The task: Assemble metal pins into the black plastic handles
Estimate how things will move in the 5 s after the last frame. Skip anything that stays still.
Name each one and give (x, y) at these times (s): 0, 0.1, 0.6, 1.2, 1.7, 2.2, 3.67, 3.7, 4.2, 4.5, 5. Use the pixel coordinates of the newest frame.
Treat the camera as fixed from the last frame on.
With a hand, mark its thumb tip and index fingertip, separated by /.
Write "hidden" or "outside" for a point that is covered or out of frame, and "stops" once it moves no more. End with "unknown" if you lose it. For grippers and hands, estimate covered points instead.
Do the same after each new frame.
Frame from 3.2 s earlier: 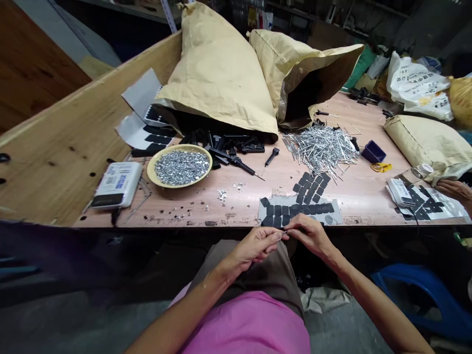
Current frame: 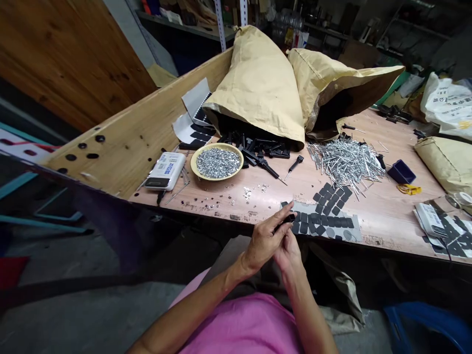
black plastic handle: (286, 220) (286, 219) (195, 236) (173, 214) (289, 192) (302, 184) stops
black plastic handle with pin: (268, 168) (268, 168) (268, 168) (268, 168) (268, 168) (264, 175) (294, 231) (293, 231) (291, 234) (293, 245) (280, 258)
left hand: (291, 225)/(295, 206) (289, 222)/(290, 200) (224, 215)/(227, 210) (211, 210)/(216, 202) (288, 189)/(293, 184) (288, 175)/(290, 177) (306, 228)/(311, 220) (305, 228)/(311, 221) (303, 232)/(309, 225) (304, 246)/(313, 244) (309, 251)/(314, 250)
right hand: (277, 221)/(265, 230) (278, 221)/(269, 229) (238, 178)/(237, 180) (246, 140)/(249, 143) (312, 186)/(311, 191) (309, 200)/(306, 202) (313, 221)/(308, 220) (312, 221)/(307, 220) (308, 225)/(305, 224) (310, 244)/(312, 243) (313, 248)/(311, 247)

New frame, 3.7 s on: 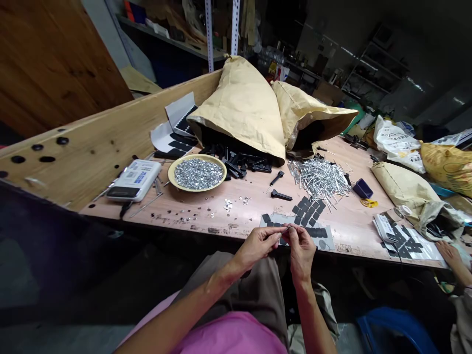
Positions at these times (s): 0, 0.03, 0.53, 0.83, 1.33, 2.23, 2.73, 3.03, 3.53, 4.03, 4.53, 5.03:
black plastic handle with pin: (274, 239) (274, 239) (272, 242) (273, 252) (261, 266) (263, 268) (281, 264) (279, 255) (281, 251) (279, 254) (281, 256) (282, 257)
left hand: (285, 235)/(289, 229) (285, 235)/(289, 229) (283, 239)/(288, 234) (283, 252)/(291, 251) (288, 257)/(292, 258) (291, 257)/(293, 259) (293, 260)/(297, 266) (293, 248)/(296, 251) (293, 244)/(299, 245) (293, 248)/(297, 253) (293, 254)/(297, 259) (295, 255)/(298, 259)
right hand: (291, 229)/(287, 229) (291, 228)/(286, 228) (287, 233)/(284, 233) (289, 250)/(290, 250) (292, 254)/(290, 254) (295, 253)/(292, 254) (297, 258)/(290, 260) (297, 246)/(291, 246) (299, 239)/(292, 239) (295, 247)/(293, 245) (297, 253)/(292, 250) (300, 254)/(295, 251)

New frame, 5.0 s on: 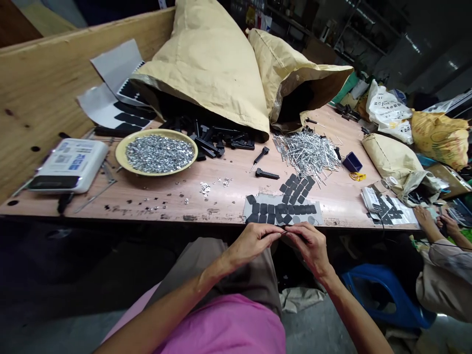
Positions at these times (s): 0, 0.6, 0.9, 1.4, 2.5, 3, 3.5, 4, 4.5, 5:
black plastic handle with pin: (268, 239) (268, 241) (268, 247) (268, 238) (265, 237) (250, 240) (248, 238) (258, 232) stops
left hand: (282, 235)/(287, 237) (281, 237)/(283, 242) (285, 241)/(279, 252) (286, 231)/(284, 239) (282, 227)/(287, 225) (279, 225)/(282, 226) (276, 226)/(280, 231) stops
right hand: (288, 234)/(283, 231) (286, 235)/(280, 234) (282, 240)/(282, 244) (289, 232)/(283, 233) (287, 237)/(276, 228) (281, 221)/(275, 221) (278, 224)/(276, 225) (279, 226)/(274, 226) (280, 223)/(279, 225) (279, 227)/(276, 227)

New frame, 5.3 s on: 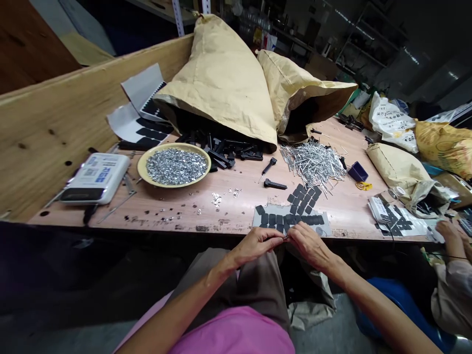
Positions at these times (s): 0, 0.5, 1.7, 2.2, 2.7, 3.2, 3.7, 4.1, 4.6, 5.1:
black plastic handle with pin: (268, 244) (268, 242) (237, 225) (224, 213) (210, 224) (209, 234) (221, 237) (232, 219) (235, 218) (238, 220)
left hand: (284, 240)/(288, 244) (284, 237)/(287, 242) (258, 202)/(259, 204) (237, 192)/(241, 197) (226, 187)/(232, 194) (231, 192)/(239, 197) (244, 197)/(250, 202) (248, 203)/(254, 205) (253, 208)/(256, 213) (253, 210)/(258, 211)
right hand: (287, 239)/(286, 242) (286, 235)/(284, 241) (276, 201)/(275, 206) (265, 162)/(262, 164) (247, 191)/(242, 194) (241, 187)/(244, 184) (248, 198)/(252, 195) (250, 202)/(247, 202) (253, 205)/(252, 209) (256, 206)/(253, 210)

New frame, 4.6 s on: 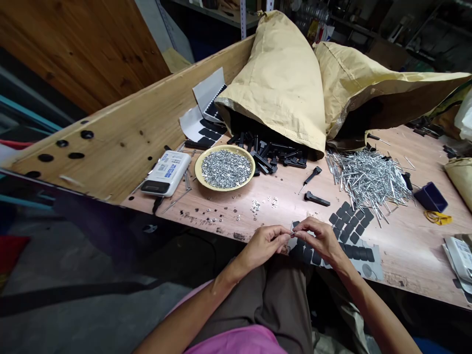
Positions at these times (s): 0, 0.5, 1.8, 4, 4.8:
black plastic handle with pin: (273, 243) (275, 244) (279, 239) (301, 223) (181, 196)
left hand: (295, 236)/(296, 240) (293, 235)/(298, 236) (296, 225)/(301, 228) (312, 234)/(311, 223) (189, 194)/(192, 198)
right hand: (295, 232)/(291, 233) (297, 232)/(292, 235) (302, 218)/(295, 220) (303, 214)/(302, 206) (298, 210)/(295, 206)

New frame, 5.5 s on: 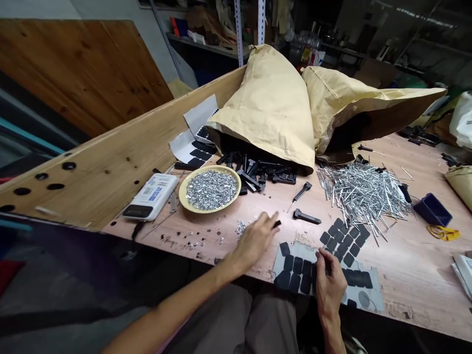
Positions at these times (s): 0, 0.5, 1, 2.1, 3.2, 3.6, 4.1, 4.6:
black plastic handle with pin: (274, 225) (299, 228) stops
black plastic handle with pin: (302, 192) (303, 193) (279, 223) (285, 290) (286, 298) (285, 296) (285, 294) (284, 285)
left hand: (275, 226)/(280, 217) (298, 200)/(295, 197) (290, 207)/(288, 213) (307, 275)/(309, 263) (304, 287)/(310, 280) (306, 287)/(308, 285) (307, 283)/(311, 280) (304, 277)/(308, 266)
right hand: (319, 256)/(317, 252) (318, 266)/(315, 262) (328, 261)/(328, 256) (310, 269)/(316, 262) (312, 281)/(306, 280) (311, 277)/(307, 276) (309, 280)/(311, 283) (309, 265)/(304, 265)

